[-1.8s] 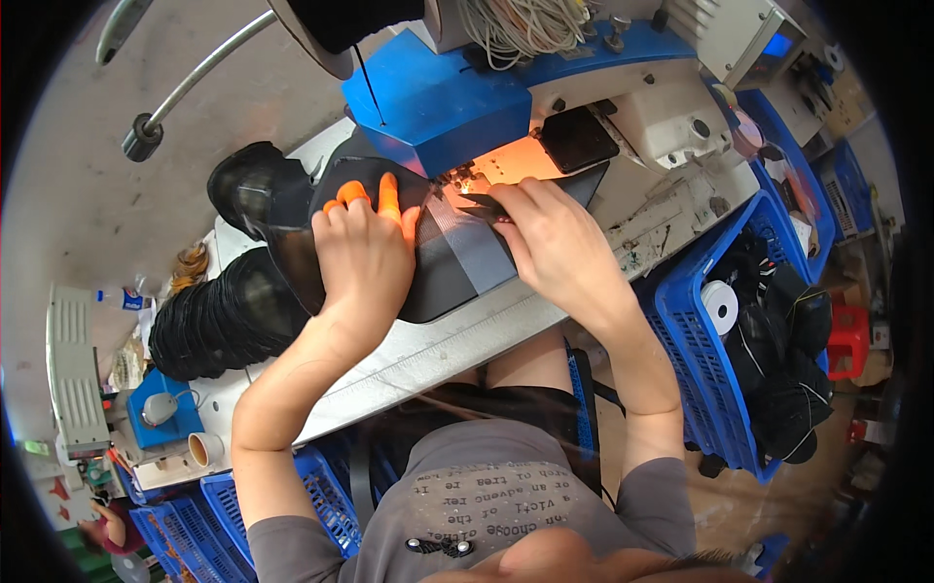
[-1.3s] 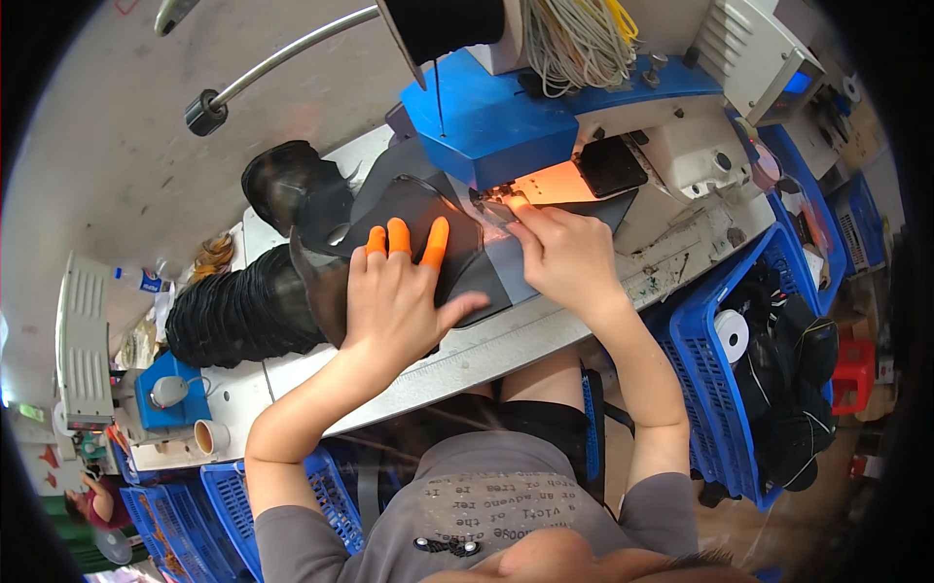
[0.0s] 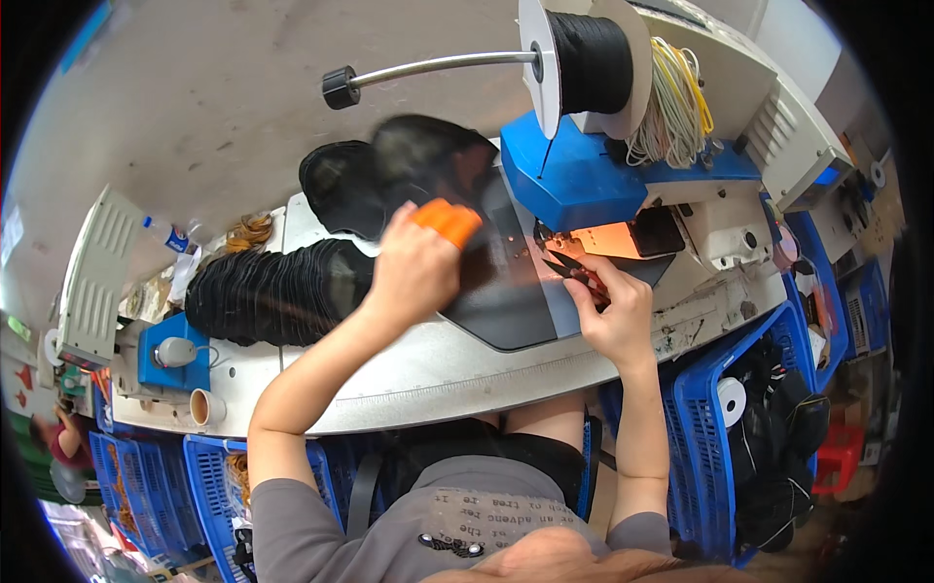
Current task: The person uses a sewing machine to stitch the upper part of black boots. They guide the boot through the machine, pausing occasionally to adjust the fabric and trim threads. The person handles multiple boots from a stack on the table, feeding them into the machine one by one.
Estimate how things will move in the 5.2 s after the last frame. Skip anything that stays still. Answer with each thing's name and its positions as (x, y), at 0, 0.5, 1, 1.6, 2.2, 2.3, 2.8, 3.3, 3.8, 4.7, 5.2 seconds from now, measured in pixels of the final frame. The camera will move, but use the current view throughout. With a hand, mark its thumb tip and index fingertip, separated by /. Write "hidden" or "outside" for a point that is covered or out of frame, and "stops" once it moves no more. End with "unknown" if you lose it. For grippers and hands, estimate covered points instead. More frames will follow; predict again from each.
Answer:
black thread snips: (575, 271) (569, 293) (552, 273) (568, 279) (577, 293) (577, 292) (576, 299) (577, 298) (576, 297) (549, 248) (563, 256)
black boot upper: (438, 182) (458, 248) (465, 217) (471, 186) (473, 213) (478, 236) (490, 249) (472, 231) (468, 254) (447, 264) (361, 285)
left hand: (449, 241)/(466, 214) (518, 307)/(533, 276) (509, 275)/(540, 251) (503, 251)/(518, 231) (507, 258)/(516, 235) (514, 263)/(517, 241) (506, 280)/(521, 249) (504, 254)/(502, 224) (525, 246)/(500, 242) (516, 292)/(487, 247) (398, 334)/(394, 285)
right hand: (573, 280)/(578, 260) (576, 296)/(572, 267) (568, 276)/(558, 247) (575, 281)/(571, 261) (583, 288)/(577, 272) (579, 284)/(576, 269) (567, 279)/(568, 269) (570, 281)/(571, 270) (575, 292)/(569, 274) (558, 264)/(568, 260) (561, 268)/(571, 252)

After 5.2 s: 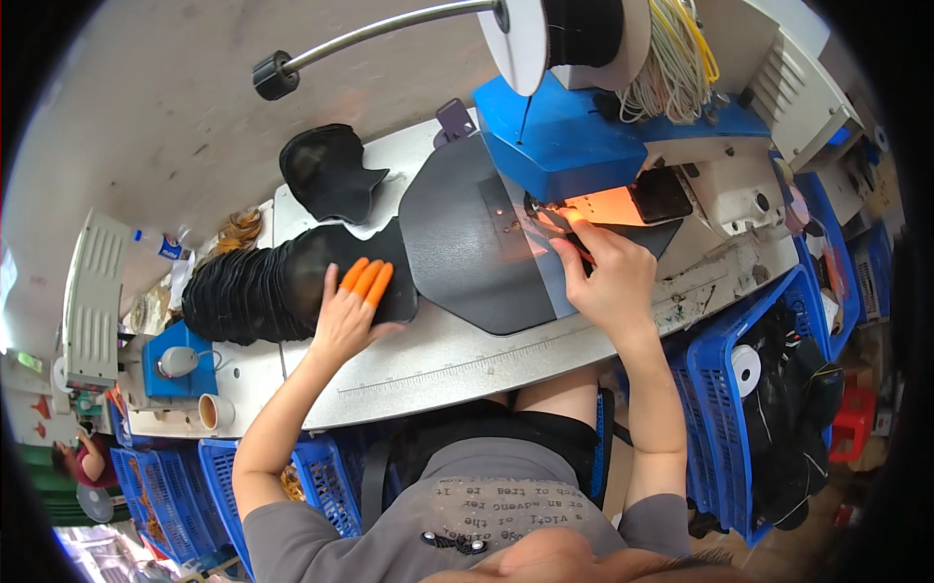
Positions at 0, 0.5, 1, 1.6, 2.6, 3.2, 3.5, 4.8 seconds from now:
black thread snips: (562, 227) (566, 230) (571, 238) (573, 258) (562, 240) (599, 263) (595, 262) (591, 260)
black boot upper: (350, 274) (363, 251) stops
black boot upper: (330, 172) (319, 173) (363, 108) (440, 220) (445, 169) (454, 160) (456, 163) (488, 224)
left hand: (397, 319)/(388, 269) (379, 189)/(371, 181) (390, 154)/(391, 148) (517, 279)/(526, 239) (503, 242)/(519, 209) (498, 229)/(511, 207) (499, 229)/(512, 210) (489, 257)/(516, 232)
right hand: (561, 241)/(570, 222) (562, 238)/(572, 221) (564, 243)/(574, 226) (577, 265)/(571, 234) (548, 230)/(556, 214) (592, 247)/(592, 233) (597, 259)/(589, 233) (593, 258)/(588, 234)

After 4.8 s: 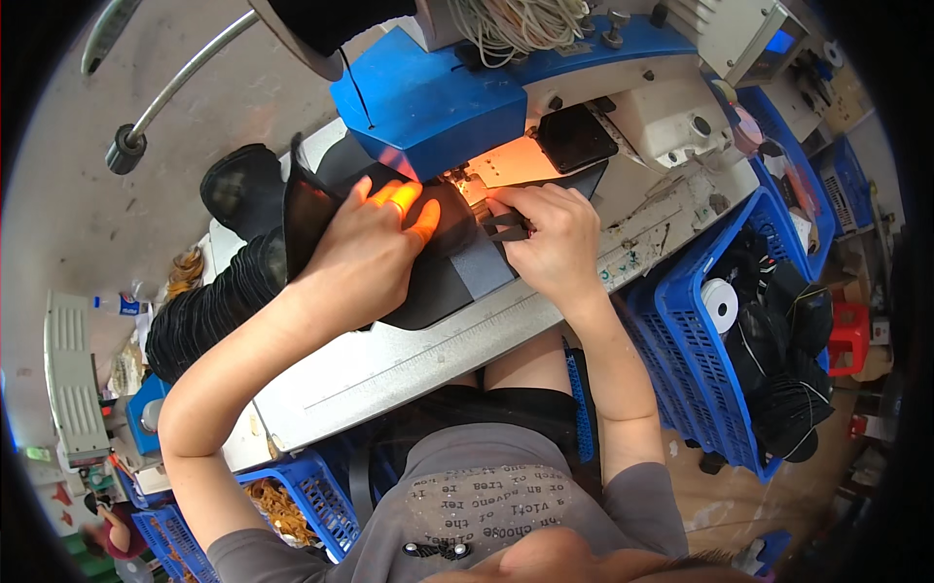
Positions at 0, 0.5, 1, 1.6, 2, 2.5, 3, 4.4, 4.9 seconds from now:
black thread snips: (509, 227) (513, 230) (512, 227) (511, 226) (468, 211) (461, 202) (463, 205) (496, 312) (478, 267)
black boot upper: (358, 226) (337, 208) (333, 231) (337, 238) (333, 248) (335, 248) (341, 249) (322, 285) (278, 268)
left hand: (398, 249)/(424, 216) (397, 229)/(402, 197) (407, 220)/(398, 191) (413, 202)/(386, 200) (414, 224)/(388, 193) (425, 238)/(392, 255) (428, 247)/(399, 267) (441, 334)/(403, 263) (295, 295)/(306, 265)
right hand: (512, 224)/(500, 201) (514, 225)/(500, 201) (498, 206)/(499, 199) (506, 223)/(497, 201) (488, 236)/(487, 195) (477, 215)/(481, 203) (482, 219)/(481, 203) (460, 314)/(467, 314) (457, 272)/(446, 259)

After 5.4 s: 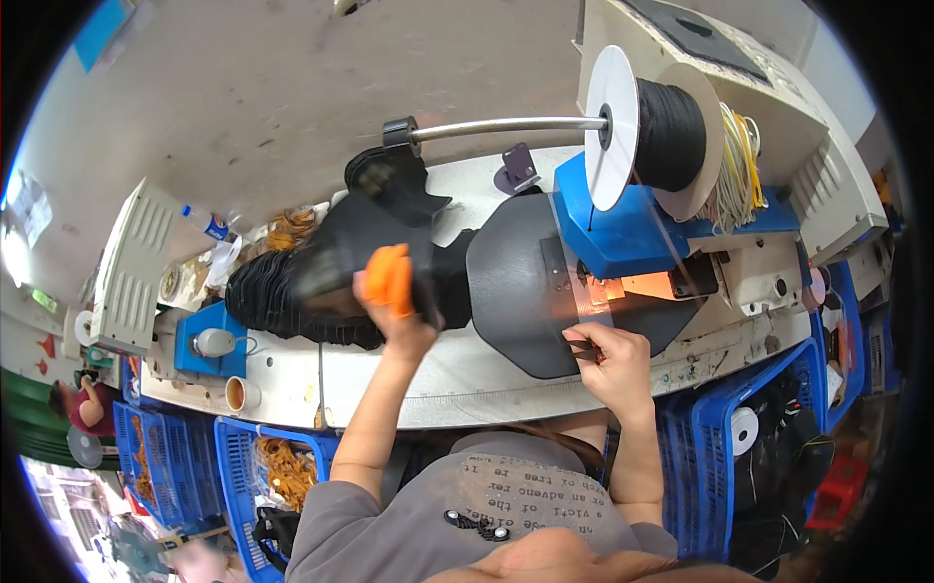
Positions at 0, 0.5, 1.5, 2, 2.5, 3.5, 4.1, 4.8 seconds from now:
black thread snips: (587, 350) (585, 347) (586, 350) (585, 348) (584, 349) (584, 342) (582, 340) (599, 335)
black boot upper: (362, 262) (436, 276) (373, 301) (396, 296) stops
black boot upper: (391, 181) (391, 181) (391, 181) (391, 181) (385, 177) (442, 191) (440, 197) (514, 280)
long stack of black boot uppers: (299, 299) (338, 294) (310, 296) (320, 294) stops
small stack of black boot uppers: (390, 184) (390, 184) (390, 184) (390, 184) (384, 181) (440, 196) stops
left hand: (422, 284)/(397, 255) (508, 261)/(488, 238) (428, 307)/(416, 280) (436, 235)/(406, 220) (409, 211)/(407, 192) (474, 228)/(469, 202) (440, 199)/(440, 213) (552, 345)/(562, 306)
right hand: (577, 346)/(569, 332) (578, 344)/(571, 331) (575, 346)/(571, 333) (572, 343)/(571, 331) (573, 343)/(570, 332) (571, 339)/(569, 329) (571, 337)/(567, 326) (604, 345)/(596, 313)

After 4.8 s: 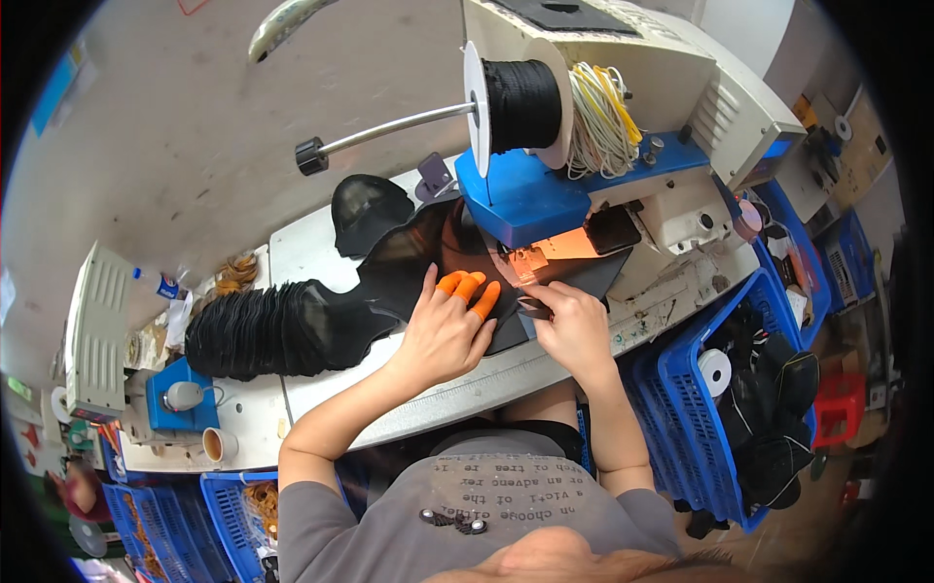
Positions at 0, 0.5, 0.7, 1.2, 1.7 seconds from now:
black thread snips: (536, 308) (530, 279) (525, 277) (519, 276) (528, 282)
black boot upper: (430, 262) (430, 244) (426, 232) (429, 220) (423, 209)
left hand: (493, 327)/(493, 288) (502, 295)/(508, 264) (496, 288)/(502, 262) (488, 285)/(489, 257) (483, 279)/(486, 255)
right hand: (543, 316)/(528, 288) (531, 282)/(528, 262) (520, 275)/(522, 257) stops

